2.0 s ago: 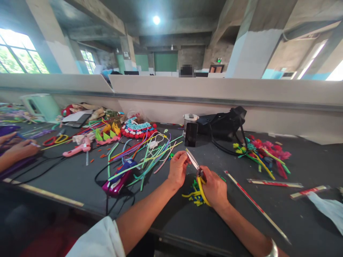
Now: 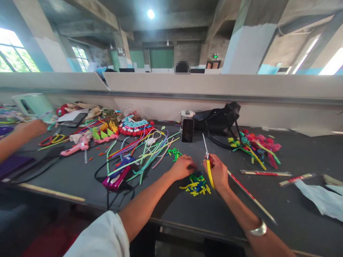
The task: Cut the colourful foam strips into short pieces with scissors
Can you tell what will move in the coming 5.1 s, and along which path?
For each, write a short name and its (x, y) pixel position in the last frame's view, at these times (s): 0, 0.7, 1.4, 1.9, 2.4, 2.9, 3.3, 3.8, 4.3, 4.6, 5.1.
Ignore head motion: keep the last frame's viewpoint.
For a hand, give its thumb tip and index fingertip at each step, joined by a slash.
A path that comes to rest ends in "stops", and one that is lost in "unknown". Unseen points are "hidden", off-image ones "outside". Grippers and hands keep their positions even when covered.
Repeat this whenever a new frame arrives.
yellow-handled scissors: (207, 158) (205, 159) (205, 162) (196, 167) (195, 168) (195, 168) (200, 165) (209, 160) (206, 161) (206, 160) (194, 167)
short blue strip piece: hidden (193, 156) (196, 162) (184, 147) (184, 148) (184, 148) (185, 147) (195, 161) (196, 164) (195, 162) (182, 147)
left hand: (195, 169)/(198, 169) (192, 159)/(194, 160) (196, 165)/(197, 165) (185, 150)/(185, 153) (184, 149)/(185, 152) (184, 149)/(185, 152) (186, 151)/(185, 154) (197, 164)/(197, 166) (196, 166)/(196, 168) (194, 162)/(194, 164) (182, 148)/(182, 151)
right hand: (207, 161)/(206, 158) (201, 161)/(201, 158) (199, 162)/(198, 162) (194, 167)/(195, 165) (194, 167)/(194, 165) (195, 168)/(194, 166) (197, 165)/(197, 165) (200, 161)/(203, 156) (201, 162)/(201, 157) (200, 162)/(200, 157) (195, 169)/(194, 163)

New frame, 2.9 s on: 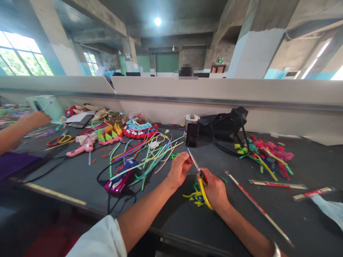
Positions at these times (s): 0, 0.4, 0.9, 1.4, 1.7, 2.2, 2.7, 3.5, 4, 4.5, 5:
yellow-handled scissors: (200, 176) (205, 173) (215, 168) (212, 168) (212, 168) (199, 174) stops
short blue strip piece: (189, 153) (190, 153) (201, 168) (201, 172) (201, 169) (187, 153) stops
left hand: (189, 155)/(190, 158) (191, 157)/(190, 160) (202, 171)/(203, 173) (201, 173)/(202, 175) (199, 170)/(200, 172) (187, 154)/(187, 157) stops
right hand: (200, 176)/(199, 173) (202, 172)/(202, 172) (206, 168)/(208, 163) (207, 170)/(207, 164) (205, 170)/(205, 164) (200, 176)/(199, 170) (201, 177)/(199, 172) stops

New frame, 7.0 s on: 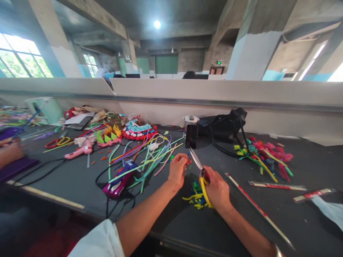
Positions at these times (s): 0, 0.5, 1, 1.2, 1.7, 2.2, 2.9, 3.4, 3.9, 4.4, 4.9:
yellow-handled scissors: (202, 175) (200, 176) (200, 176) (200, 176) (200, 176) (200, 176) (213, 170) (214, 169) (213, 170) (203, 174) (201, 175)
short blue strip piece: (189, 156) (188, 155) (188, 154) (188, 154) (188, 153) (187, 154) (200, 169) (203, 172) (202, 173) (189, 156) (187, 153)
left hand: (188, 159)/(188, 160) (188, 157)/(188, 158) (188, 157)/(188, 158) (188, 158)/(187, 158) (188, 157)/(188, 158) (187, 157)/(186, 158) (200, 174)/(200, 176) (202, 176)/(202, 178) (202, 178)/(202, 179) (190, 159)/(189, 159) (188, 158)/(187, 159)
right hand: (204, 177)/(202, 169) (203, 179)/(200, 171) (203, 179)/(200, 172) (203, 179)/(200, 171) (203, 179)/(200, 172) (203, 179)/(201, 172) (205, 171)/(206, 166) (207, 170)/(208, 164) (205, 172)/(205, 165) (201, 176)/(201, 170) (205, 178)/(201, 170)

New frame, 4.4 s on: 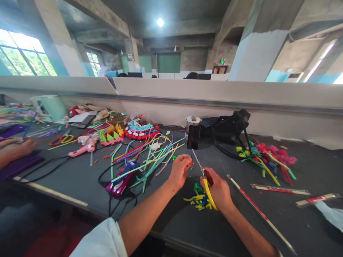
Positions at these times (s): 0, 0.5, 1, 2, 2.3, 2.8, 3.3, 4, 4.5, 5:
yellow-handled scissors: (204, 176) (203, 176) (202, 176) (215, 168) (214, 169) (212, 168) (216, 169) (214, 170) (215, 172) (211, 173)
short blue strip piece: hidden hidden hidden hidden hidden (198, 181) (202, 173) (202, 170) (205, 174) (204, 175)
left hand: (192, 160)/(191, 161) (190, 159)/(189, 160) (189, 159)/(189, 160) (196, 183)/(203, 183) (195, 185)/(200, 186) (197, 184)/(198, 183) (200, 173)/(201, 173) (199, 172)/(200, 172) (205, 177)/(206, 176) (206, 181)/(203, 181)
right hand: (203, 177)/(202, 171) (206, 179)/(203, 171) (206, 179)/(203, 172) (212, 170)/(212, 168) (211, 171)/(211, 168) (210, 171)/(210, 168) (209, 169)/(210, 166) (207, 171)/(208, 166) (208, 173)/(208, 167) (207, 175)/(205, 169)

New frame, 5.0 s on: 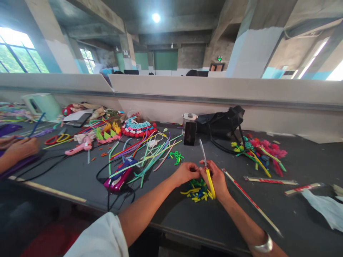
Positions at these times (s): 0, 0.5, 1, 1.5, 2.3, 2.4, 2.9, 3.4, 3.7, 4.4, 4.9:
yellow-handled scissors: (206, 167) (201, 169) (198, 171) (199, 171) (201, 170) (203, 167) (207, 166) (207, 166) (207, 166) (200, 170) (199, 171)
short blue strip piece: (199, 169) (187, 153) (187, 152) (186, 152) (187, 152) (192, 159) (199, 169) (198, 169) (198, 169) (187, 152) (186, 151)
left hand: (202, 175)/(199, 175) (187, 154)/(186, 155) (187, 153)/(185, 154) (187, 154)/(186, 155) (188, 157)/(188, 158) (192, 163)/(192, 164) (199, 172)/(197, 174) (198, 171)/(198, 173) (198, 172)/(198, 174) (188, 154)/(187, 154) (187, 154)/(186, 155)

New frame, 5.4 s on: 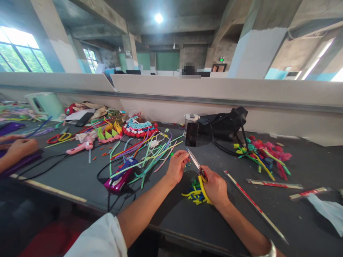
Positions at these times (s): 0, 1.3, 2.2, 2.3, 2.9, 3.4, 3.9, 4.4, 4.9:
yellow-handled scissors: (200, 173) (208, 168) (207, 169) (204, 170) (200, 172) stops
short blue strip piece: (188, 153) (202, 170) (194, 158) (190, 154) (189, 150) stops
left hand: (189, 154)/(188, 155) (201, 176)/(200, 175) (194, 162)/(194, 162) (191, 157)/(190, 158) (188, 154)/(188, 155) stops
right hand: (204, 176)/(200, 170) (205, 170)/(204, 164) (205, 170)/(205, 165) (204, 172)/(204, 166) (203, 176)/(200, 168) (203, 176)/(200, 169) stops

